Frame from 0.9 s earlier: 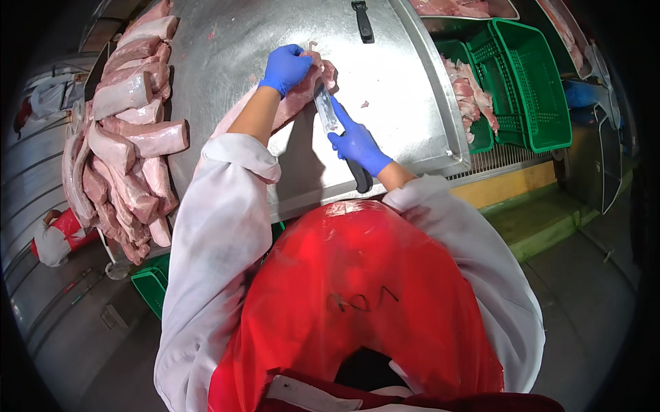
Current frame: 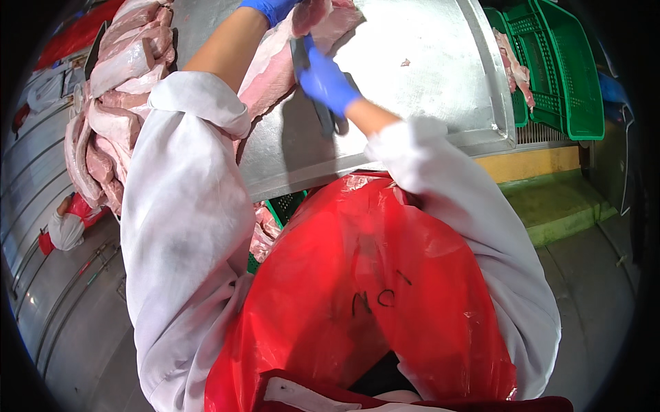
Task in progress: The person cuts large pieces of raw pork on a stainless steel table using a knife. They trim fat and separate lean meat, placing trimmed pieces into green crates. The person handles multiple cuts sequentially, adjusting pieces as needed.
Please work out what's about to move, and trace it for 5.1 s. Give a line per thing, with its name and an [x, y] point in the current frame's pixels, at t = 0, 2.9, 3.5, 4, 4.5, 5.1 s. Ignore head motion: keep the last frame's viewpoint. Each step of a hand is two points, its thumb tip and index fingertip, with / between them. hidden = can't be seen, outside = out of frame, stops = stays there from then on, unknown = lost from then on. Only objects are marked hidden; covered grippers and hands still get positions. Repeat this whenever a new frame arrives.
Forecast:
large black-handled knife: [309, 80] [235, 159] [204, 173] [364, 163] [345, 131] [295, 123]
long lean pork loin: [276, 70] [253, 67] stops
long strip of pork fat: [311, 14] hidden hidden [194, 63] [339, 64] [351, 53]
right hand: [304, 71]/[310, 37] [228, 156]/[215, 132] [206, 183]/[187, 160] [397, 180]/[369, 147] [369, 136]/[334, 113] [323, 120]/[286, 119]

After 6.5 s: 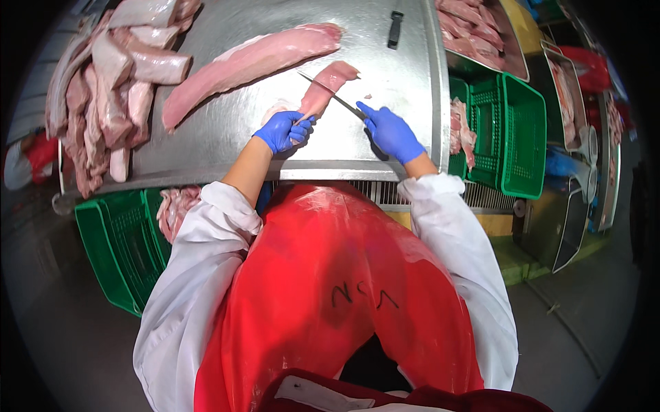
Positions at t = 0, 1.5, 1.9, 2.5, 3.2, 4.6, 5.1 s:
large black-handled knife: [353, 110] [322, 110] [339, 99] [359, 132] [340, 86] [325, 87] [347, 94]
long strip of pork fat: [315, 101] [323, 118] [316, 117] [321, 123] [312, 116] [319, 138] [244, 140]
small lean pork slice: hidden hidden hidden hidden hidden [296, 76] [329, 79]
left hand: [304, 115]/[308, 118] [324, 141]/[320, 139] [314, 138]/[310, 138] [317, 144]/[314, 146] [305, 142]/[298, 142] [321, 183]/[314, 185] [238, 135]/[241, 141]
right hand: [366, 124]/[360, 105] [342, 127]/[335, 108] [352, 92]/[340, 92] [380, 154]/[372, 132] [348, 79]/[348, 93] [329, 96]/[324, 82] [360, 90]/[357, 99]

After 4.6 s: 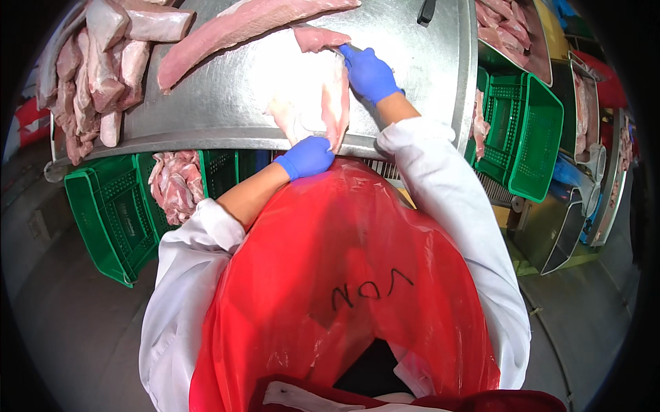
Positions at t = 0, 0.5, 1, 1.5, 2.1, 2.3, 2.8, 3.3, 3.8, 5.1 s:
large black-handled knife: [344, 54] [370, 65] [396, 128] [433, 172] [468, 104] [507, 114] [416, 54] [406, 60] [353, 40] [311, 58]
long lean pork loin: [245, 23] [245, 23] [245, 23] [245, 23] [245, 23] [200, 23] [284, 44] [313, 43] [302, 46] [295, 65]
long strip of pork fat: [332, 108] [251, 106] [586, 102] hidden hidden hidden hidden hidden hidden hidden
small lean pork slice: [318, 38] [359, 47] [359, 47] [311, 72] hidden hidden hidden hidden hidden hidden
left hand: [328, 156]/[320, 156] [244, 100]/[247, 106] [567, 50]/[559, 33] [295, 72]/[292, 69] [183, 98]/[174, 77] [243, 40]/[236, 11] [277, 71]/[272, 42] outside outside outside
right hand: [348, 64]/[344, 48] [385, 64]/[380, 72] [413, 135]/[398, 138] [452, 148]/[441, 143] [466, 100]/[464, 95] [505, 114]/[518, 113] [412, 64]/[406, 65] [396, 67]/[394, 65] [349, 48]/[365, 22] [314, 76]/[318, 43]

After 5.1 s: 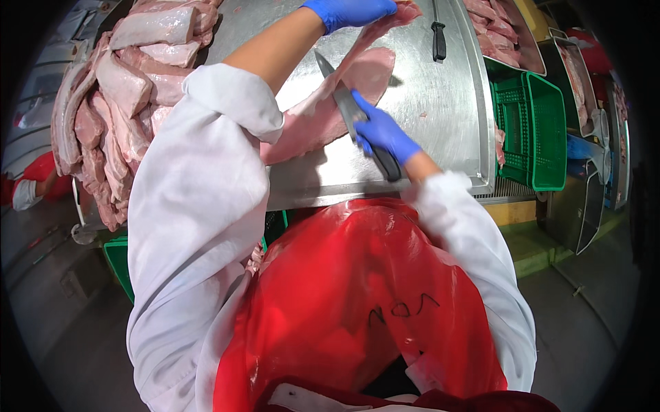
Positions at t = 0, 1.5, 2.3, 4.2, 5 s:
large black-handled knife: [353, 115] [335, 102] [314, 97] [487, 160] [481, 149]
long lean pork loin: [325, 118] [325, 118] [330, 113] [325, 101] hidden
thin pork trimming strip: [369, 36] [203, 237] hidden hidden hidden
left hand: [407, 9]/[386, 14] [205, 244]/[191, 233] [297, 145]/[292, 131] [360, 86]/[354, 73] [290, 122]/[288, 122]
right hand: [360, 132]/[354, 99] [334, 116]/[339, 84] [335, 113]/[318, 80] [481, 185]/[496, 160] [476, 170]/[485, 142]

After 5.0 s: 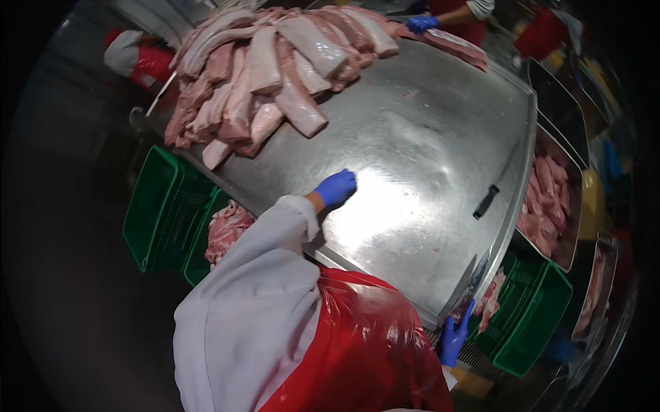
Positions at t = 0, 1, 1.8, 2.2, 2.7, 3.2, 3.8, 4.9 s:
large black-handled knife: [464, 304] [419, 265] [428, 291] [454, 327] [449, 266] [448, 193] [443, 178] [405, 216]
fat-covered pork loin: [264, 62] [274, 55] [327, 161] [392, 197] [379, 175] [400, 184] [401, 184] [391, 194]
left hand: [348, 190]/[347, 189] [282, 51]/[260, 49] [314, 175]/[347, 146] [381, 187]/[388, 159] [396, 158]/[396, 157] [425, 167]/[436, 150] [423, 170]/[438, 152] [389, 200]/[408, 182]
right hand: [449, 317]/[472, 300] [405, 281]/[431, 260] [413, 310]/[440, 297] [434, 339]/[461, 332] [437, 282]/[450, 271] [439, 199]/[462, 187] [446, 164]/[462, 153] [407, 200]/[427, 184]

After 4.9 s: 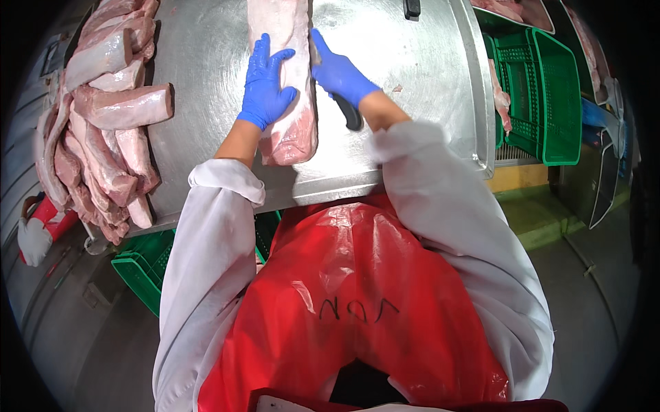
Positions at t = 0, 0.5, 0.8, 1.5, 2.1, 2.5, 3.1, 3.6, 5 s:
large black-handled knife: [328, 82] [331, 210] [439, 199] [451, 103] [306, 170] [285, 200] [376, 83] [477, 147] [397, 66]
fat-covered pork loin: [286, 80] [275, 64] [261, 62] [264, 69] [236, 128] [236, 128] [251, 99] [320, 111] [347, 100]
narrow meaty pork strip: hidden [304, 49] [293, 38] [309, 34] [193, 163] [129, 252] hidden hidden hidden
left hand: [294, 86]/[292, 51] [286, 60]/[267, 32] [264, 53]/[248, 33] [290, 77]/[293, 71] [161, 133]/[165, 129] [121, 282]/[108, 256] [298, 114]/[238, 99] [305, 129]/[298, 110] [385, 51]/[371, 46]
right hand: [313, 67]/[318, 30] [341, 218]/[333, 181] [437, 225]/[455, 182] [451, 128]/[459, 81] [309, 170]/[279, 147] [286, 204]/[259, 179] [380, 103]/[376, 54] [470, 164]/[487, 129] [401, 80]/[400, 41]

